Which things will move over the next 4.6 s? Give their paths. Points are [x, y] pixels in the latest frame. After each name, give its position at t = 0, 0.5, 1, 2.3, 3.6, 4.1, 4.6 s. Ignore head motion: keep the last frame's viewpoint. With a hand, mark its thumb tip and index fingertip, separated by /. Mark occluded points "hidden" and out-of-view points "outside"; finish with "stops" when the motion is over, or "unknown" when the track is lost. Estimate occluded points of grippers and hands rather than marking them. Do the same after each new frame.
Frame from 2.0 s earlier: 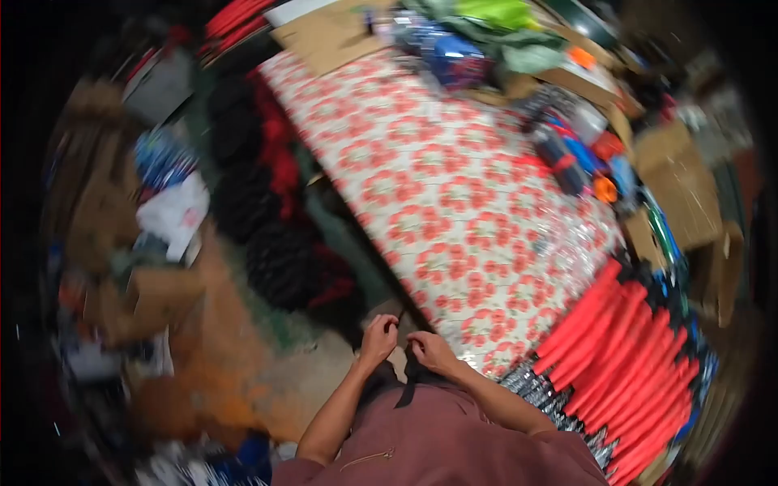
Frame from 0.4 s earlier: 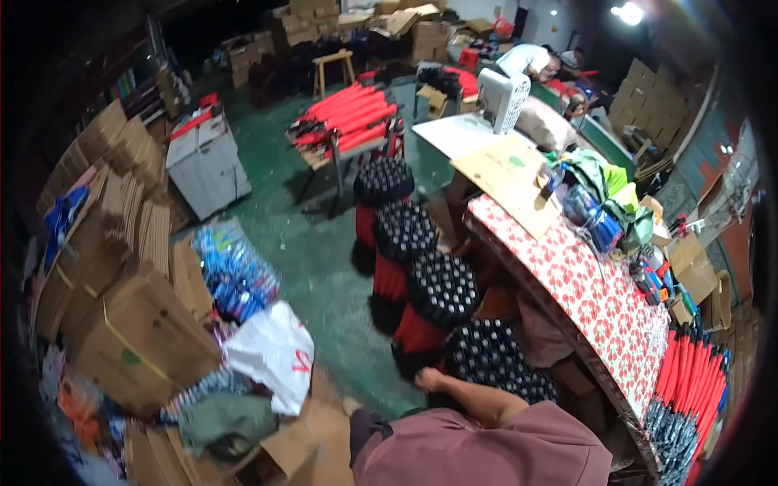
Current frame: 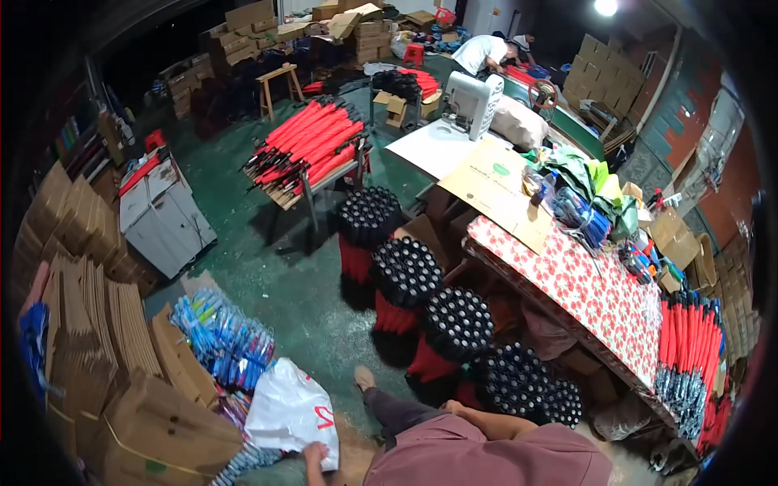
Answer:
left hand: [320, 443]/[324, 447] [276, 350]/[281, 352] [268, 326]/[268, 332] [211, 238]/[214, 240] [209, 178]/[208, 180] [225, 124]/[226, 125] [249, 110]/[249, 112]
right hand: [445, 418]/[448, 418] [370, 313]/[370, 320] [349, 295]/[356, 300] [265, 201]/[264, 206] [252, 141]/[254, 144] [242, 147]/[243, 153] [279, 116]/[277, 119]

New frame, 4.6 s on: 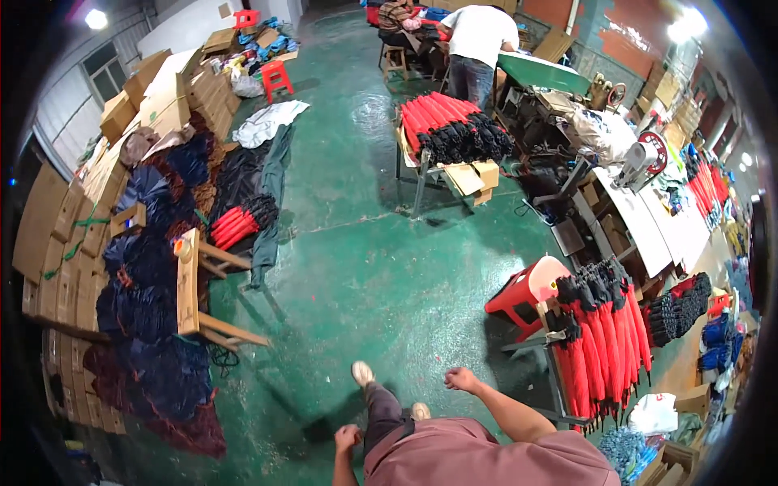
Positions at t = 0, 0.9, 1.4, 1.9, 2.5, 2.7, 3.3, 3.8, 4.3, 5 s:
left hand: [354, 425]/[358, 427] [340, 247]/[343, 250] [408, 252]/[408, 254] [466, 207]/[466, 212] [471, 203]/[471, 208] [478, 204]/[478, 208] [504, 191]/[502, 196] [528, 180]/[522, 183] [584, 145]/[581, 149] [588, 134]/[589, 135]
right hand: [447, 375]/[444, 380] [447, 322]/[444, 328] [487, 274]/[485, 279] [526, 257]/[523, 260] [528, 272]/[523, 274] [533, 258]/[531, 264] [527, 273]/[520, 273] [564, 233]/[559, 234] [601, 166]/[598, 169] [594, 163]/[592, 174]

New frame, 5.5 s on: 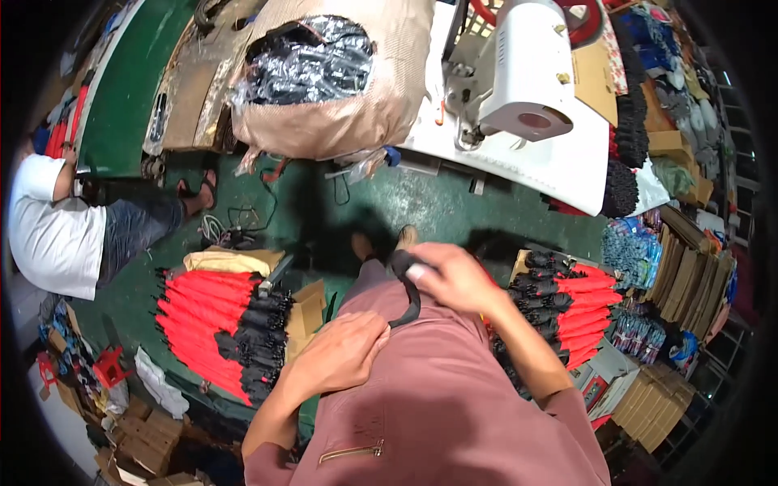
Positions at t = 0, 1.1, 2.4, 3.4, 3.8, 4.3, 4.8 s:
left hand: [385, 340]/[379, 336] [367, 286]/[369, 279] [350, 274]/[343, 280] [348, 315]/[354, 314] [377, 335]/[370, 342] [412, 308]/[381, 319] [404, 298]/[382, 313]
right hand: [415, 272]/[410, 255] [412, 255]/[406, 244] [413, 265]/[421, 260] [415, 277]/[420, 267] [424, 299]/[436, 265] [443, 275]/[452, 239] [450, 269]/[458, 229]

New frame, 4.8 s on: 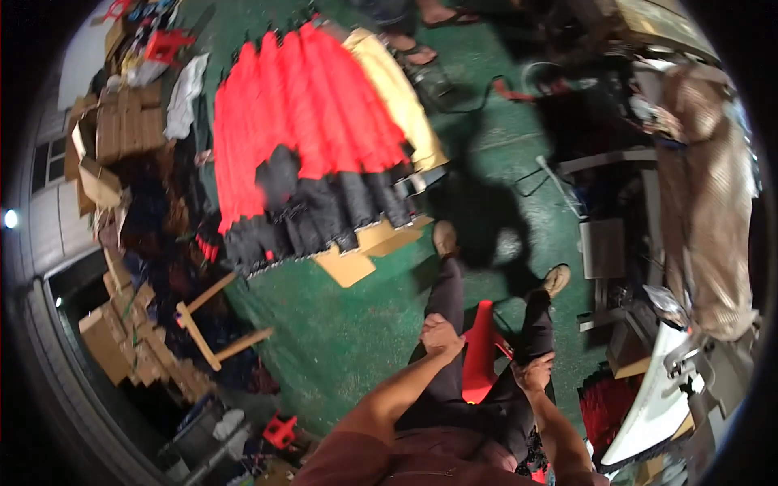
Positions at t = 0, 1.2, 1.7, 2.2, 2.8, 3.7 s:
left hand: [460, 335]/[431, 320] [447, 305]/[418, 284] [424, 285]/[419, 278] [443, 249]/[453, 243] [445, 252]/[453, 245] [686, 167]/[679, 130]
right hand: [512, 364]/[556, 352] [506, 345]/[535, 334] [487, 319]/[497, 317] [683, 293]/[680, 277] [740, 182]/[740, 172] unknown

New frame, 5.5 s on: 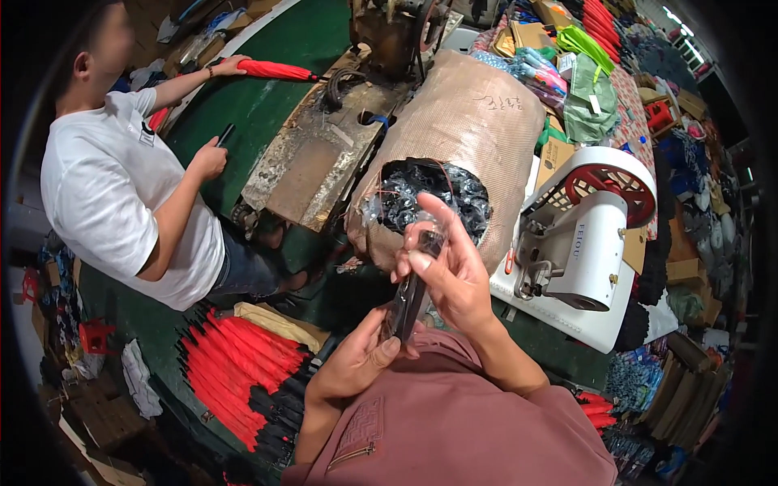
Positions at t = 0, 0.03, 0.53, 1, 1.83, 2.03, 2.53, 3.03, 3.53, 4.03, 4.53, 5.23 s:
black umbrella handle in clear wrap: [411, 289] [414, 286] [421, 216] [547, 244] [426, 267] [376, 270] [320, 258] [288, 170] [274, 161] [267, 164] stops
left hand: [401, 331]/[412, 315] [399, 331]/[411, 315] [366, 282]/[378, 258] [456, 279]/[466, 277] [401, 322]/[418, 302] [366, 323]/[381, 305] [333, 298]/[351, 296] [336, 328]/[337, 322] [340, 347]/[338, 341] [326, 349]/[326, 342] [346, 323]/[348, 317] [363, 311]/[362, 302]
right hand: [432, 247]/[421, 199] [435, 244]/[422, 198] [397, 262]/[389, 241] [505, 294]/[497, 271] [417, 317]/[410, 296] [382, 318]/[381, 300] [335, 286]/[349, 284] [278, 187]/[295, 182] [263, 173]/[288, 165] [278, 171]/[292, 171] [384, 270]/[382, 265] [452, 241]/[457, 242]

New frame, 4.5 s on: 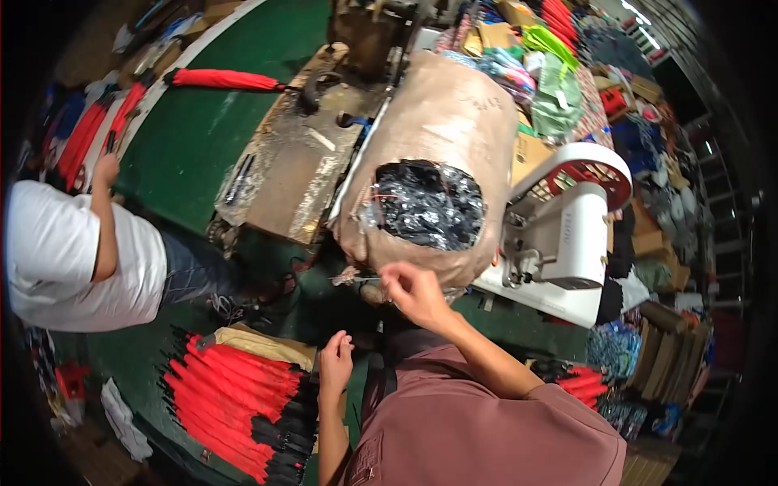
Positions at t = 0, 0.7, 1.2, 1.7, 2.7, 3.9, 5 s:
black umbrella handle in clear wrap: hidden hidden hidden hidden [408, 327] [377, 327] [385, 332]
left hand: [344, 339]/[344, 332] [362, 324]/[358, 315] [365, 308]/[359, 299] [370, 304]/[365, 296] [403, 340]/[391, 320] [395, 351]/[382, 340] [400, 360]/[389, 346]
right hand: [387, 279]/[383, 274] [444, 241]/[447, 241] [440, 250]/[449, 236] [444, 247]/[452, 236] [417, 332]/[405, 318] [379, 252]/[379, 264] [382, 253]/[398, 271]

